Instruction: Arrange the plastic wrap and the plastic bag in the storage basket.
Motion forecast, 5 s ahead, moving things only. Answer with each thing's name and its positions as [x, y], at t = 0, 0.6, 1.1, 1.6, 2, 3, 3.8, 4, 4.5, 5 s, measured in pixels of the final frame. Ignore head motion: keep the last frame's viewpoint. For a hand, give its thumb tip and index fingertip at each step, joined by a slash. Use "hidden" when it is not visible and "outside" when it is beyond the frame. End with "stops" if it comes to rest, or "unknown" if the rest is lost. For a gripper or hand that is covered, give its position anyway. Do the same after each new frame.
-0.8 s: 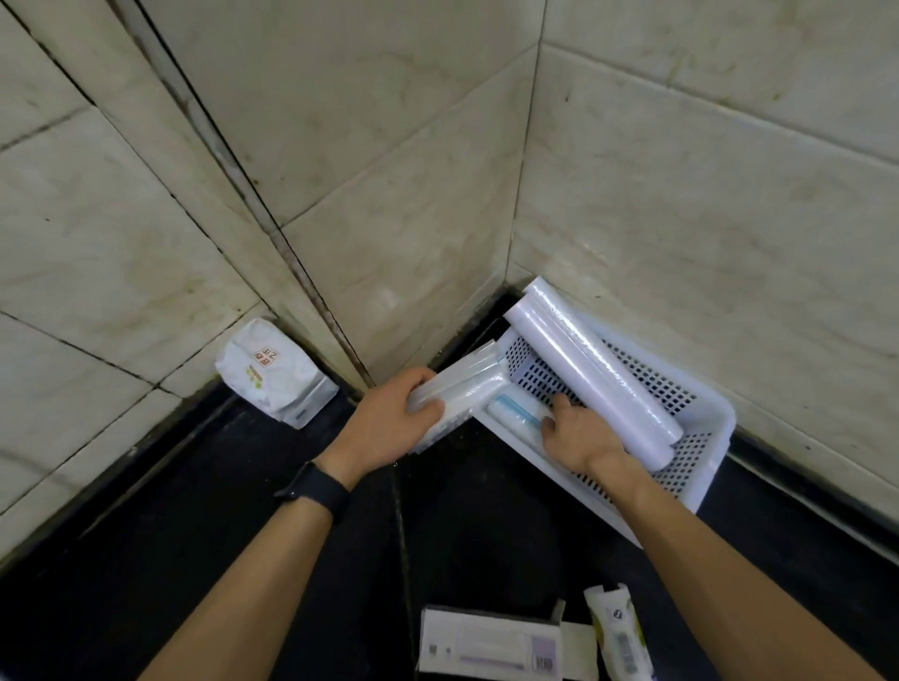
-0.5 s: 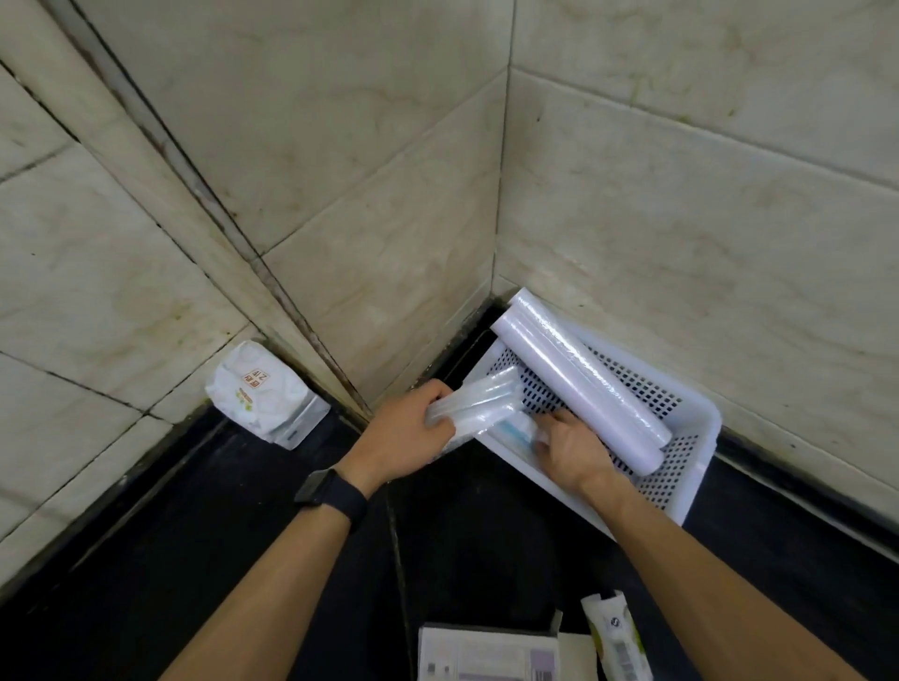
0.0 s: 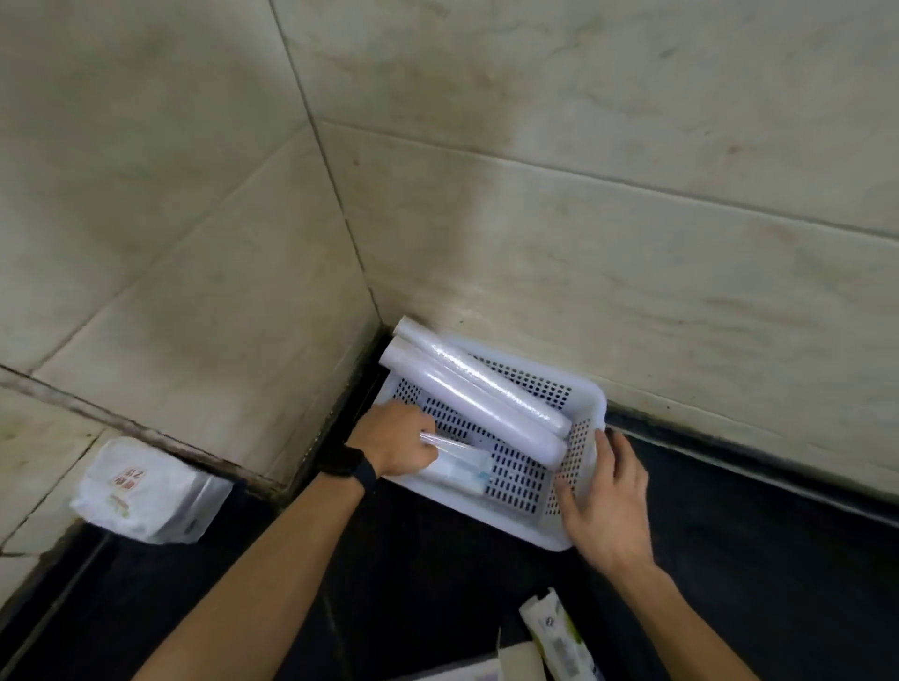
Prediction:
clear folded plastic bag pack: [442, 455] [462, 467] [460, 462] [444, 456] stops
thick plastic wrap roll: [473, 403] [473, 403] [473, 403] [450, 389] [456, 391] [475, 342] [470, 373] [469, 375] [470, 369] [487, 360]
thin plastic wrap roll: [483, 376] [483, 376] [483, 376] [483, 376] [483, 376] [460, 387] [455, 394] [454, 396] [453, 393] [472, 388]
left hand: [428, 448]/[413, 451] [456, 454]/[468, 440] [448, 445]/[458, 425] [414, 433]/[382, 390] [416, 433]/[383, 389] [386, 350]/[391, 350] [387, 354]/[390, 350] [384, 355]/[387, 350] [391, 373]/[398, 351] [464, 594]/[457, 534]
right hand: [561, 482]/[600, 437] [563, 482]/[611, 433] [561, 484]/[607, 435] [496, 439]/[505, 397] [506, 440]/[507, 399] [532, 398]/[530, 354] [530, 438]/[540, 400] [528, 447]/[545, 402] [525, 445]/[550, 390] [617, 663]/[616, 599]

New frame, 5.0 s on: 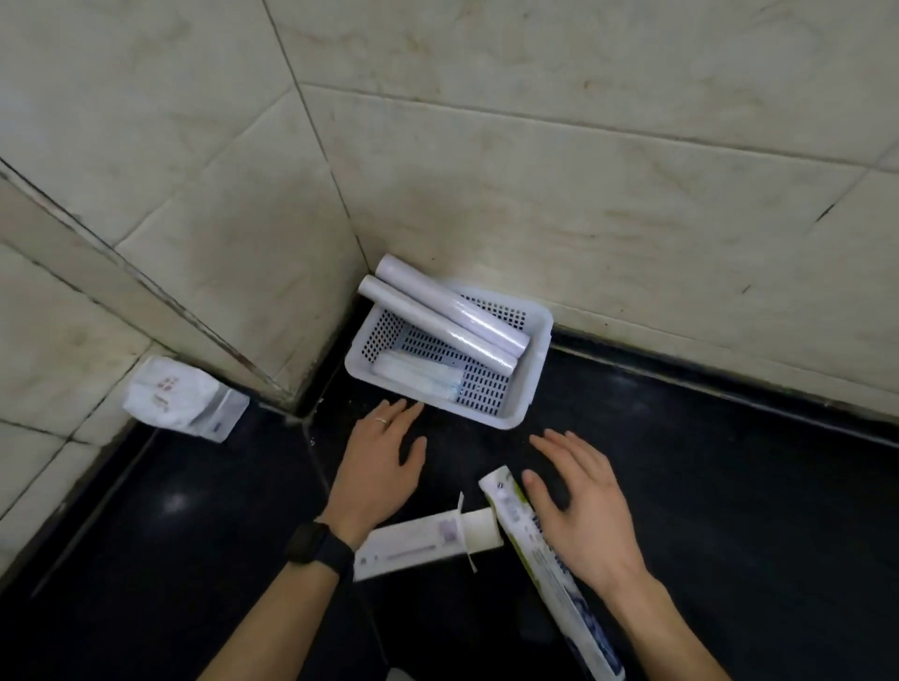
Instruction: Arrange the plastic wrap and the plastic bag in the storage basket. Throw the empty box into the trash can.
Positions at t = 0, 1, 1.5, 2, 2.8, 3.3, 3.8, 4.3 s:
open white and purple box: [414, 542] [502, 530] outside hidden hidden hidden outside outside
long printed plastic wrap box: [552, 576] [625, 571] outside hidden hidden outside outside outside
left hand: [422, 442]/[418, 403] [495, 573]/[499, 497] outside unknown
right hand: [528, 474]/[533, 437] outside/[658, 663] unknown

